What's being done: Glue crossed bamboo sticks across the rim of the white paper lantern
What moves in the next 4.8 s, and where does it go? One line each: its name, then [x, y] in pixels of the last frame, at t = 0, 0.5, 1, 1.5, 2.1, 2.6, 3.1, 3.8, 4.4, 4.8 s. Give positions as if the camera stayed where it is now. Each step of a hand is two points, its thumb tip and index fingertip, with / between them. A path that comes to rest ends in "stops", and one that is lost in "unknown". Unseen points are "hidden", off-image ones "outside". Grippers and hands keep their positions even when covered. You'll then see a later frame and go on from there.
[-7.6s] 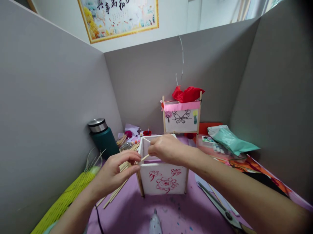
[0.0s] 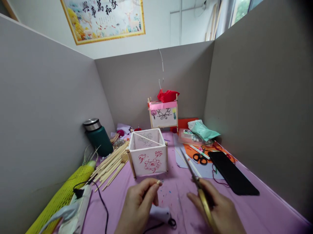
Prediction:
bamboo stick: [159, 184] [140, 168] [138, 162] [139, 124] [148, 138] [146, 139] stops
left hand: [159, 183]/[162, 191] [142, 167]/[145, 164] [146, 139]/[149, 135] [141, 126]/[144, 129] [148, 141]/[151, 138] [149, 140]/[150, 137] [150, 140]/[149, 137] [143, 142]/[143, 140] [143, 142]/[145, 142] [143, 142]/[146, 142]
right hand: [189, 192]/[193, 183] [201, 192]/[199, 189] [140, 165]/[142, 175] [155, 127]/[155, 131] [185, 140]/[184, 142] [181, 143]/[180, 146] [179, 144]/[179, 146] [179, 145]/[178, 147] [178, 146]/[178, 149] [177, 147]/[177, 150]

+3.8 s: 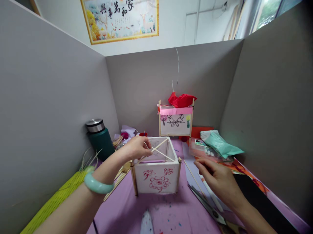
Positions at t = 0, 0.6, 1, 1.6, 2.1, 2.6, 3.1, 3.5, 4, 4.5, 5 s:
bamboo stick: [153, 150] [152, 151] [152, 150] [153, 150] [154, 148] [161, 142] stops
left hand: [150, 154]/[150, 150] [150, 153]/[153, 153] [151, 153]/[153, 153] [151, 152]/[153, 151] [149, 152]/[153, 152] [130, 153]/[136, 153] [133, 165]/[134, 165] stops
right hand: [196, 164]/[194, 166] [195, 165]/[193, 168] [194, 166]/[193, 168] [158, 167]/[155, 171] [147, 161]/[141, 163] [148, 159]/[144, 161] [146, 163]/[142, 163] [145, 160]/[141, 161] stops

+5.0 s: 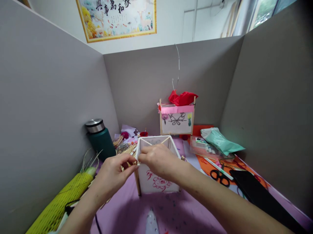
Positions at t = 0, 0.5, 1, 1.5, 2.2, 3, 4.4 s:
left hand: [136, 165]/[137, 166] [137, 165]/[137, 167] [136, 165]/[135, 167] [136, 165]/[134, 168] [136, 165]/[134, 168] [135, 165]/[134, 168] [156, 144]/[158, 145]
right hand: [146, 161]/[144, 163] [146, 162]/[143, 163] [150, 164]/[145, 163] [148, 163]/[144, 162] [149, 162]/[144, 162] [148, 162]/[143, 163] [180, 169]/[180, 156]

